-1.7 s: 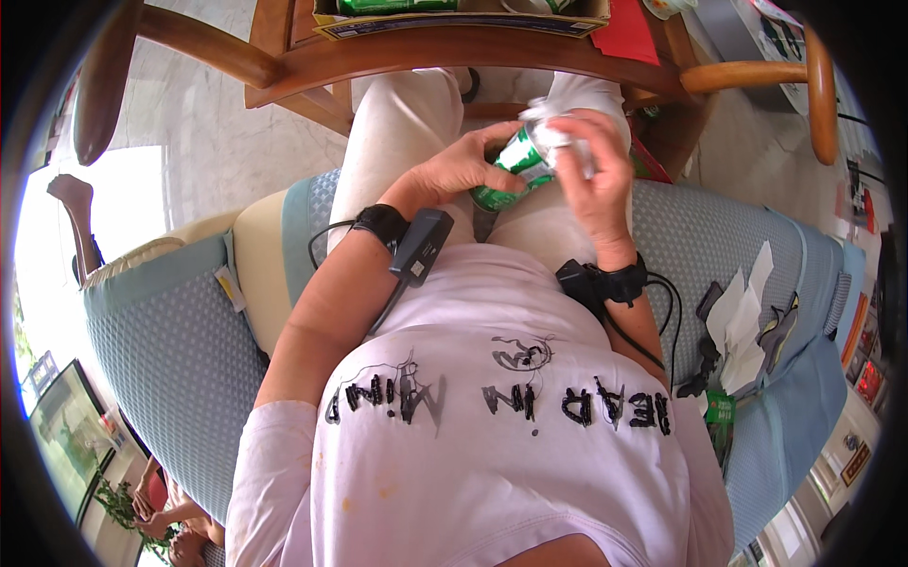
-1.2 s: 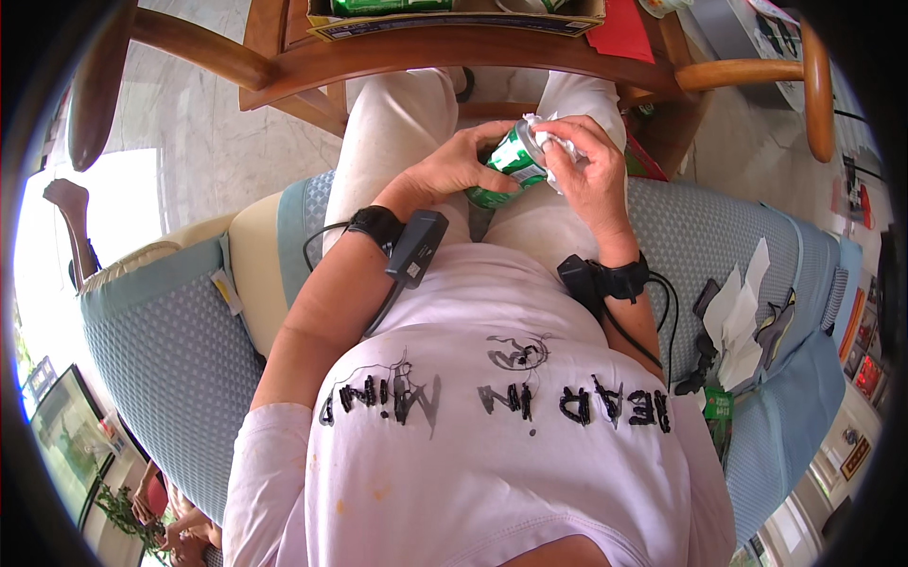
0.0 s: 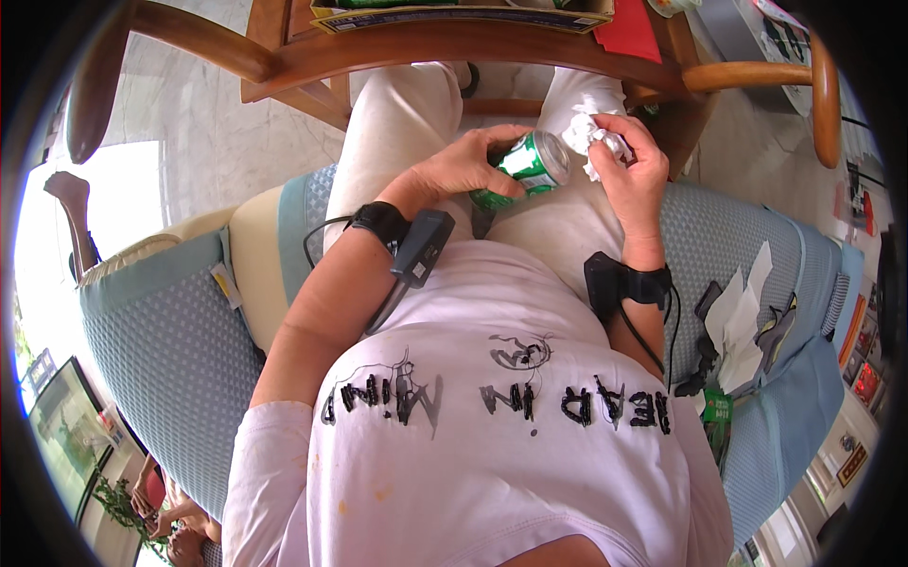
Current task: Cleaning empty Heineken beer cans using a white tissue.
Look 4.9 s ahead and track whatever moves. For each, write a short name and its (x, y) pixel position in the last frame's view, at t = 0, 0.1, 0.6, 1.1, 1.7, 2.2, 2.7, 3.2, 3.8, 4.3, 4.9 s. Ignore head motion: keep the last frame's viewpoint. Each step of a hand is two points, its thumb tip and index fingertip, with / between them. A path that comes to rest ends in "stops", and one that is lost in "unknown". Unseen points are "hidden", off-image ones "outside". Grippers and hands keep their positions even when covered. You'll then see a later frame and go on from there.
dented green Heineken can: (521, 170) (515, 167) (514, 158) (505, 151) (504, 143) (503, 170) (507, 158) (497, 127) (500, 128) (501, 135) (492, 133)
crumpled white tissue: (593, 136) (561, 151) (582, 149) (554, 142) (502, 171) (525, 146) (582, 141) (535, 148) (560, 132) (551, 135) (518, 169)
left hand: (524, 193)/(542, 136) (522, 189)/(537, 133) (520, 184)/(534, 133) (526, 134)/(529, 124) (505, 109)/(522, 119) (530, 170)/(532, 126) (514, 147)/(529, 124) (485, 88)/(513, 102) (480, 84)/(514, 100) (484, 91)/(518, 109) (482, 90)/(511, 106)
right hand: (591, 140)/(593, 121) (557, 157)/(554, 138) (575, 139)/(579, 134) (549, 145)/(555, 124) (508, 167)/(504, 148) (531, 150)/(526, 128) (572, 127)/(569, 124) (531, 153)/(534, 134) (545, 131)/(557, 115) (541, 130)/(552, 115) (510, 174)/(510, 147)

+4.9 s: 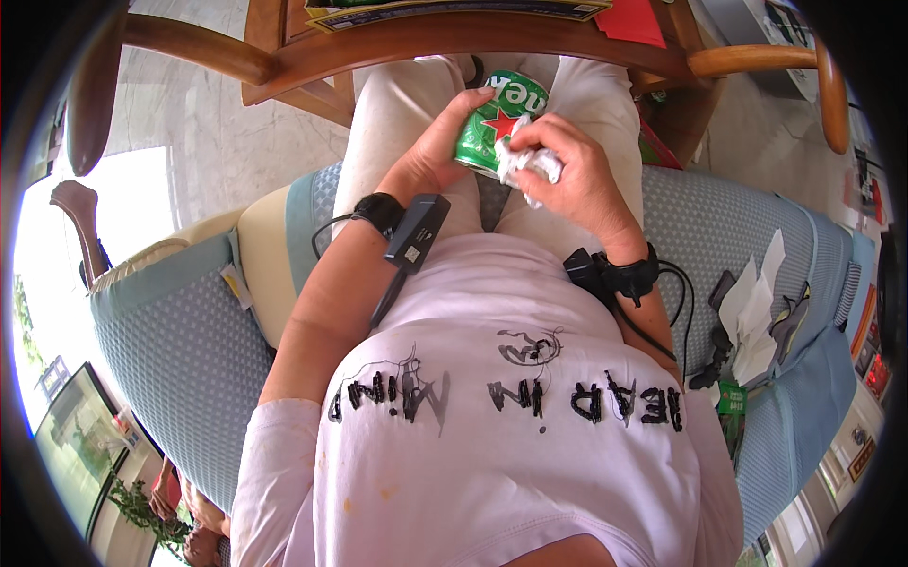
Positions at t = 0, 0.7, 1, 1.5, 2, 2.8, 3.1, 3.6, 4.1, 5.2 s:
dented green Heineken can: (499, 125) (505, 123) (500, 128) (498, 128) (487, 108) (502, 108) (504, 121) (513, 160) (513, 178) (502, 110)
crumpled white tissue: (526, 160) (566, 135) (546, 174) (537, 171) (526, 181) (542, 149) (542, 146) (580, 124) (576, 137) (548, 162)
left hand: (488, 82)/(518, 97) (484, 76)/(519, 91) (493, 89)/(518, 104) (489, 84)/(520, 100) (456, 67)/(496, 78) (483, 75)/(505, 87) (498, 84)/(512, 94) (513, 92)/(531, 123) (535, 195)/(545, 142) (475, 89)/(508, 97)
right hand: (519, 166)/(517, 139) (557, 135)/(562, 114) (546, 168)/(539, 149) (531, 168)/(528, 149) (526, 181)/(521, 160) (539, 150)/(539, 129) (529, 160)/(525, 134) (572, 118)/(581, 102) (563, 135)/(565, 122) (506, 161)/(542, 91)

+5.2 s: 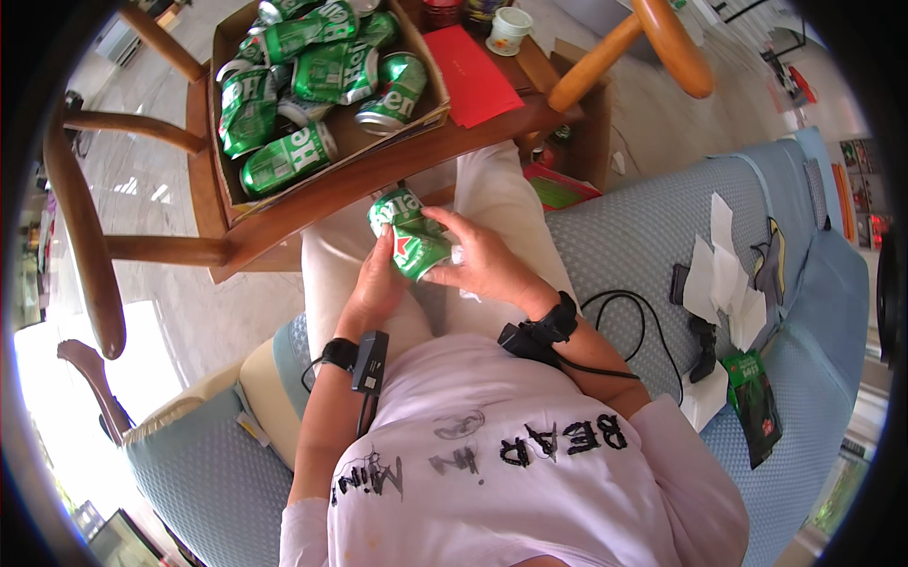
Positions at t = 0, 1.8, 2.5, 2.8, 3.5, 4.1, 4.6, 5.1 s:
dented green Heineken can: (409, 232) (529, 163) stops
green Heineken can: (288, 157) (302, 154) (428, 250) (424, 247) (420, 239) (415, 252) (410, 245) (406, 239)
crumpled white tissue: (458, 261) (353, 154) (463, 220) (472, 189) (388, 275) (391, 260) (394, 235) (380, 249)
left hand: (382, 223)/(415, 214) (407, 220)/(417, 214) (373, 204)/(445, 211) (400, 216)/(429, 210) (412, 243)/(424, 228) (391, 221)/(412, 217) (378, 214)/(410, 214) (394, 220)/(415, 214)
right hand: (425, 275)/(432, 204) (321, 159)/(304, 114) (460, 222)/(415, 205) (454, 189)/(428, 158) (384, 273)/(367, 255) (384, 256)/(376, 242) (397, 234)/(377, 219) (388, 255)/(369, 228)

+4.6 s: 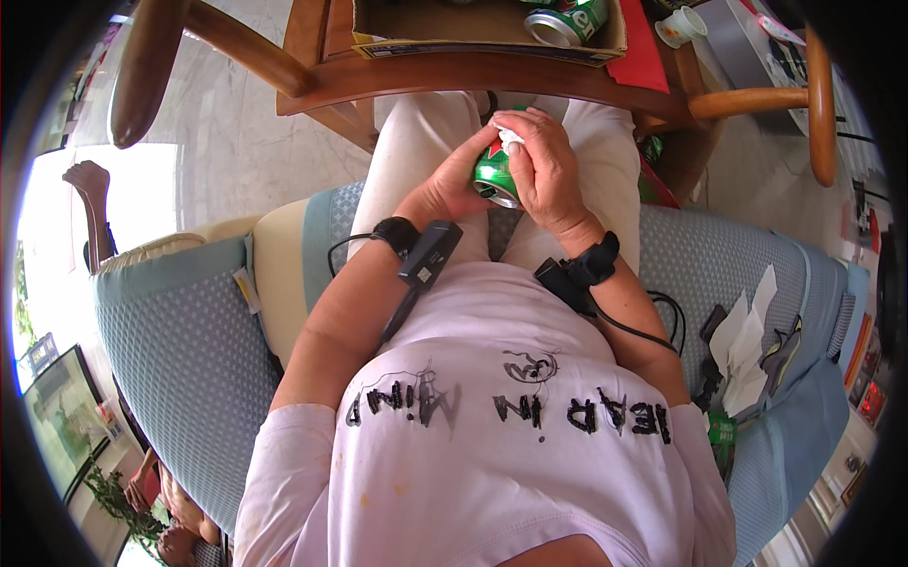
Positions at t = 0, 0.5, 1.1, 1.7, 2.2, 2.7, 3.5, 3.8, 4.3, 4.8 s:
green Heineken can: (505, 160) (501, 153) (499, 143) (512, 153) (516, 144) (508, 152) (528, 192) (527, 195) (531, 193) (525, 186)
crumpled white tissue: (511, 139) (488, 146) (486, 150) (524, 122) (535, 129) (493, 171) (583, 160) (580, 163) (563, 149) (570, 155)
left hand: (490, 114)/(522, 129) (501, 128)/(523, 133) (482, 108)/(513, 122) (490, 107)/(523, 127) (500, 117)/(522, 127) (488, 111)/(524, 134) (542, 181)/(551, 169) (547, 188)/(552, 164) (547, 195)/(555, 161) (544, 179)/(549, 154)
right hand: (513, 139)/(501, 115) (493, 156)/(487, 120) (505, 165)/(490, 147) (528, 134)/(528, 120) (539, 138)/(538, 125) (507, 184)/(500, 175) (583, 164)/(571, 153) (579, 162)/(568, 154) (575, 146)/(561, 137) (580, 155)/(570, 146)

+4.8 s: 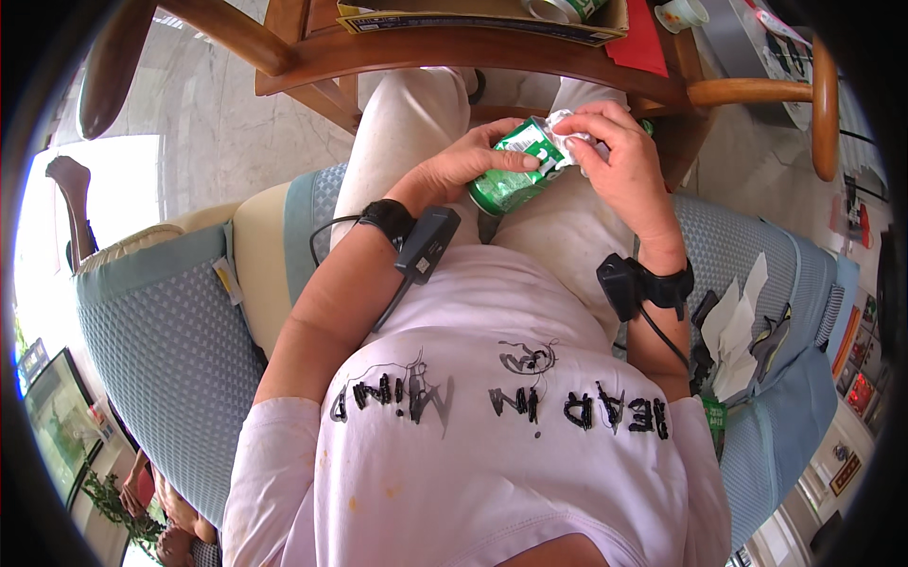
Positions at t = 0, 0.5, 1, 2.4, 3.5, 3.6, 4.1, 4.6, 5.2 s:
green Heineken can: (518, 167) (515, 144) (499, 146) (504, 147) (502, 136) (500, 139) (501, 139) (505, 140) (497, 135)
crumpled white tissue: (567, 136) (536, 124) (513, 147) (520, 124) (513, 136) (496, 140) (490, 146) (500, 134) (492, 151)
left hand: (539, 160)/(543, 135) (499, 96)/(531, 113) (494, 95)/(525, 121) (495, 97)/(520, 114) (488, 85)/(523, 112) (481, 84)/(524, 113) (498, 96)/(523, 117) (491, 95)/(511, 115) (489, 88)/(522, 108)
right hand: (578, 136)/(568, 127) (546, 141)/(539, 129) (528, 156)/(521, 144) (524, 137)/(516, 128) (522, 145)/(518, 136) (511, 150)/(508, 142) (507, 156)/(503, 146) (513, 147)/(507, 139) (508, 160)/(499, 151)

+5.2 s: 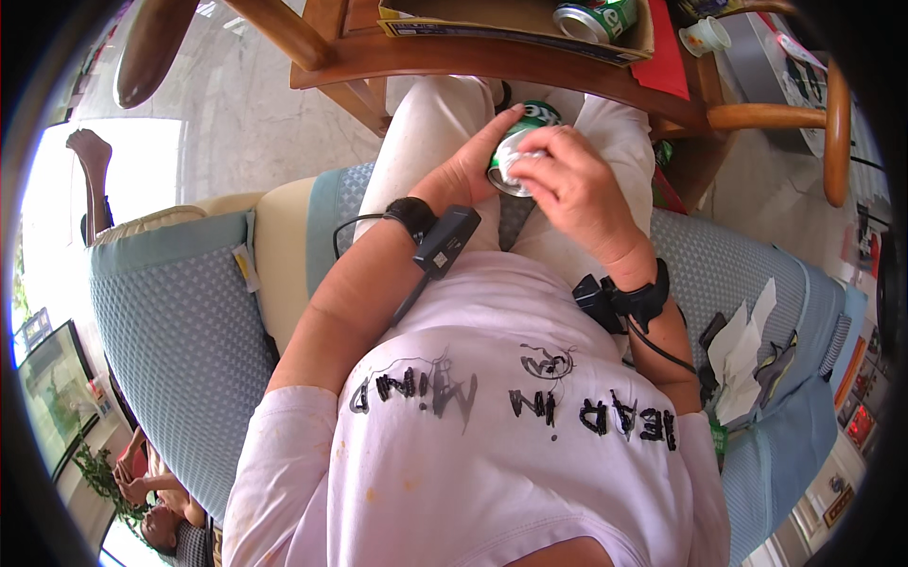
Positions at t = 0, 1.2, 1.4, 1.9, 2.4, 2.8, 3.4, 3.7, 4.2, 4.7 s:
green Heineken can: (522, 147) (515, 140) (512, 138) (505, 142) (507, 132) (526, 141) (685, 164) (714, 187) hidden hidden
crumpled white tissue: (518, 162) (528, 170) (555, 163) (531, 166) (547, 172) (554, 176) (716, 209) (734, 219) (669, 96) hidden
left hand: (517, 100)/(548, 123) (500, 95)/(535, 119) (496, 92)/(534, 115) (495, 110)/(525, 111) (478, 94)/(522, 117) (498, 102)/(537, 129) (519, 124)/(533, 138) stops
right hand: (532, 172)/(525, 162) (543, 191)/(534, 182) (566, 183)/(559, 175) (545, 167)/(541, 158) (516, 173)/(548, 134) (530, 176)/(561, 117) (693, 197)/(719, 176) (719, 207)/(750, 196) (644, 76)/(664, 59) (588, 22)/(603, 9)

